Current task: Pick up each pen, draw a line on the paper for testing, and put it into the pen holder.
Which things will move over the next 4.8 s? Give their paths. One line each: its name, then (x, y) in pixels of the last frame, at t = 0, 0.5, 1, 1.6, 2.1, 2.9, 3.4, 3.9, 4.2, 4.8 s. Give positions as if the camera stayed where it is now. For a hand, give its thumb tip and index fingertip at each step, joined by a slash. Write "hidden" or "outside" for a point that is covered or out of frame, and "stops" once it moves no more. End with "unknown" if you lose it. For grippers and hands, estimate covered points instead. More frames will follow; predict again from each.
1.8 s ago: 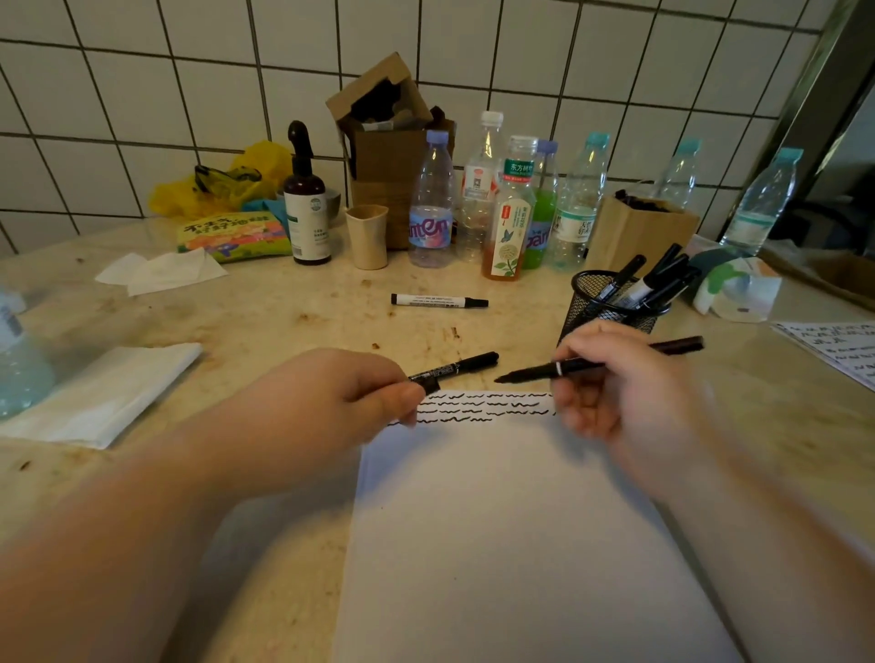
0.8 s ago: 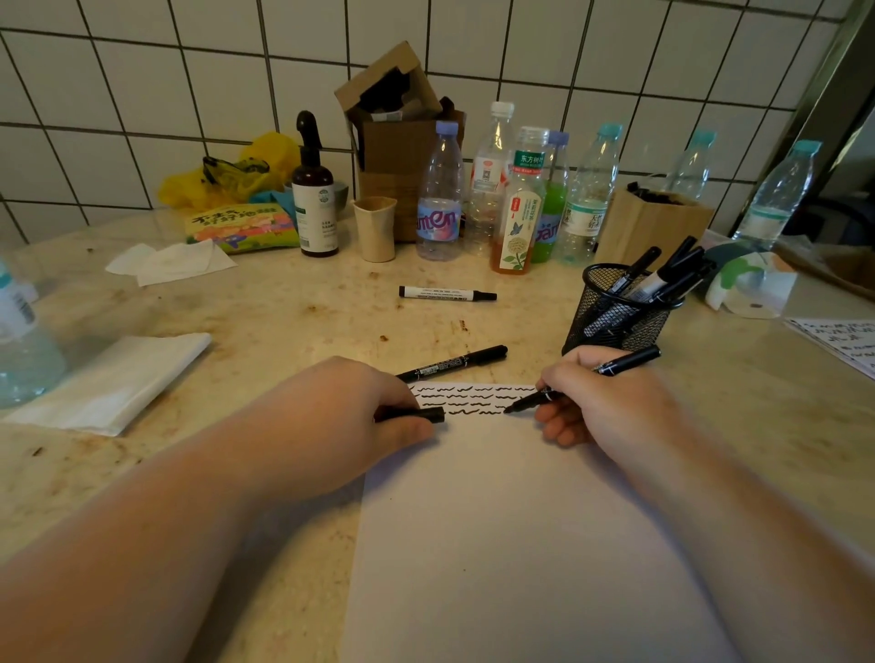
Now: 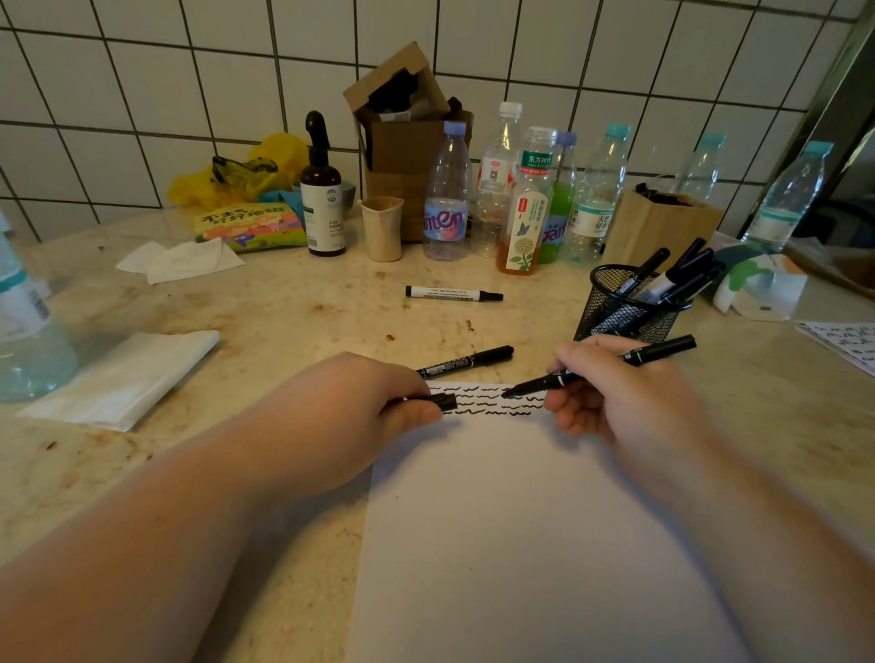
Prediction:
black marker pen: (599, 368) (540, 383) (535, 392) (687, 281) (672, 267) hidden hidden hidden hidden hidden
black marker pen: (455, 365) (455, 365) (455, 365) (455, 365) (455, 365) (447, 327) (534, 406) (634, 347) (620, 359) (605, 364)
left hand: (435, 401)/(429, 409) (442, 398)/(447, 404) (459, 402)/(461, 430) (443, 447)/(426, 424) (441, 445)/(424, 425) (445, 440)/(426, 424) (471, 415)/(458, 449) (447, 405)/(431, 423) (442, 418)/(420, 424) (442, 418)/(414, 429)
right hand: (554, 349)/(549, 371) (534, 366)/(514, 373) (524, 399)/(513, 396) (664, 269)/(657, 259) (702, 208)/(736, 175) (455, 337)/(463, 335) (509, 401)/(531, 420) (585, 340)/(578, 345) (577, 359)/(576, 386) (566, 363)/(562, 383)

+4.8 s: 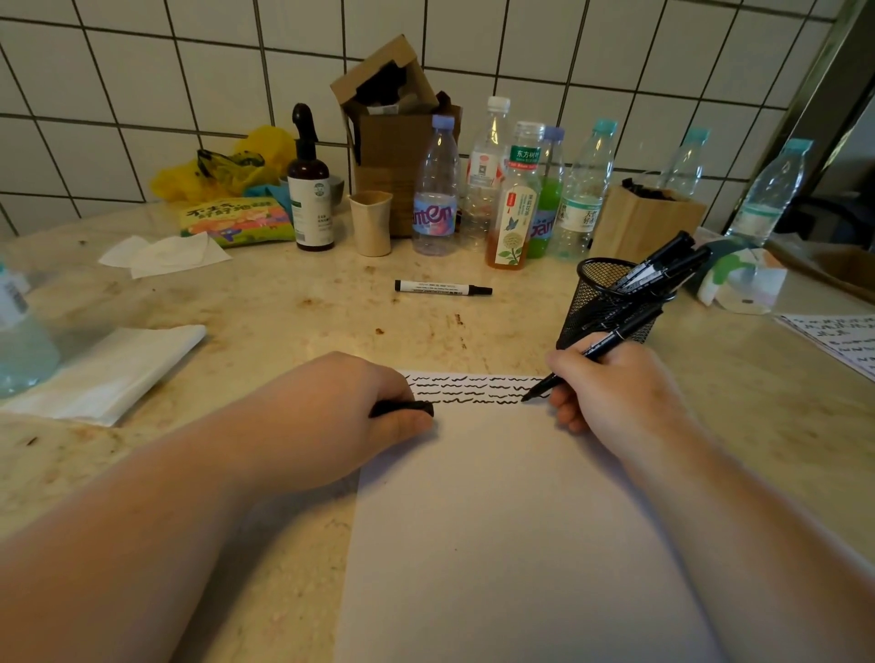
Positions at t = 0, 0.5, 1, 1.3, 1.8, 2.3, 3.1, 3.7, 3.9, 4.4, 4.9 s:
black marker pen: (591, 354) (595, 354) (580, 345) (558, 351) (507, 374) (585, 297) hidden hidden hidden hidden hidden
white marker with black cap: (443, 288) (443, 288) (443, 288) (443, 288) (443, 288) (443, 288) (443, 288) (439, 292) (446, 302) (546, 346) (537, 394)
left hand: (431, 409)/(403, 420) (431, 409)/(403, 423) (430, 396)/(426, 401) (431, 385)/(433, 396) (446, 389)/(434, 420) (453, 439)/(433, 404) (448, 426)/(431, 404) (442, 412)/(432, 394) (441, 412)/(433, 391) (463, 396)/(466, 374) (466, 435)/(442, 469)
right hand: (553, 354)/(549, 374) (560, 355)/(555, 377) (533, 337)/(538, 359) (539, 340)/(510, 354) (504, 381)/(487, 368) (578, 291)/(559, 295) (561, 191)/(555, 184) (450, 290)/(443, 283) (445, 297)/(456, 294) (512, 343)/(523, 356) (514, 384)/(517, 409)

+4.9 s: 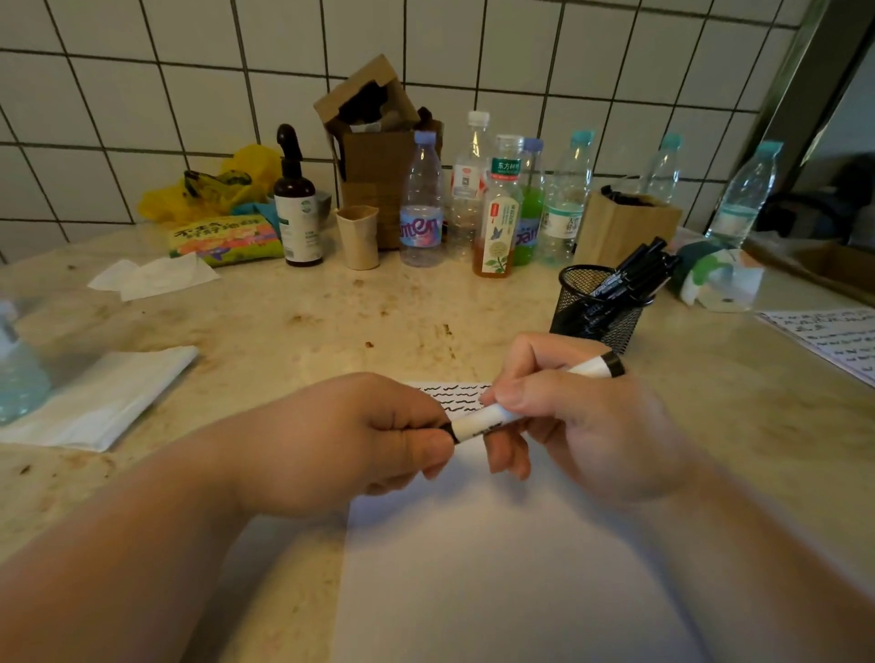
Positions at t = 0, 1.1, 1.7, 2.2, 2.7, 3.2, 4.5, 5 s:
white marker with black cap: (520, 403) (593, 349) (596, 363) (593, 366) (590, 349) (527, 372) (622, 265) (601, 269)
left hand: (454, 445)/(432, 479) (435, 413)/(419, 430) (434, 436)/(415, 439) (435, 435)/(414, 440) (429, 413)/(414, 425) (425, 394)/(418, 418) (424, 444)/(398, 423) (421, 441)/(399, 421)
right hand: (496, 395)/(501, 418) (562, 339)/(547, 355) (567, 363)/(568, 381) (568, 368)/(562, 390) (551, 337)/(547, 357) (527, 358)/(508, 370) (633, 248)/(631, 253) (586, 252)/(606, 251)

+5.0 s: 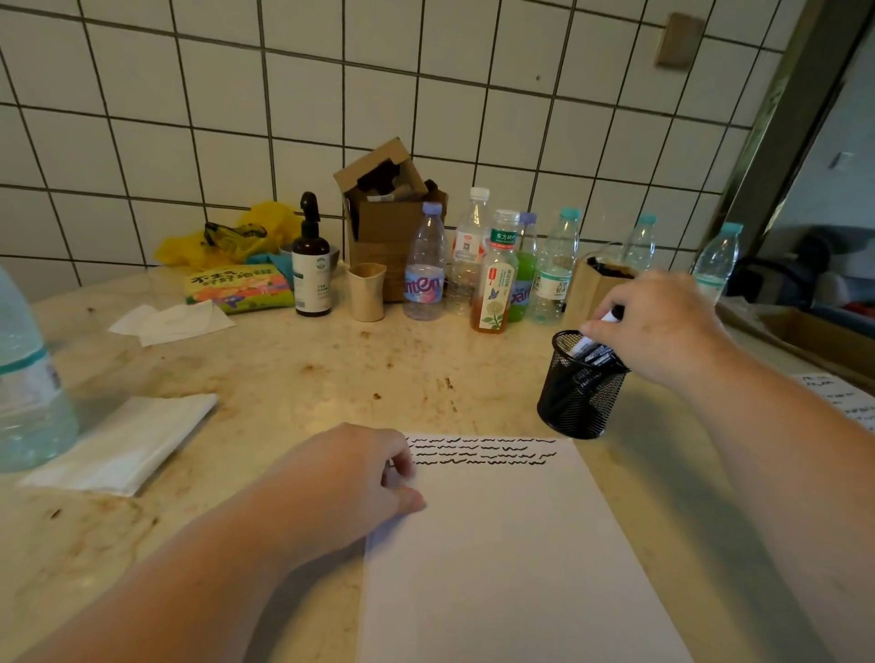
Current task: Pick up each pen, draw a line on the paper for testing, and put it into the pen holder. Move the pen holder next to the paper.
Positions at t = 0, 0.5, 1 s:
left hand: (429, 493)/(408, 473) (368, 432)/(386, 438) (453, 552)/(445, 544)
right hand: (576, 323)/(593, 322) (603, 521)/(609, 531) (597, 579)/(603, 575)

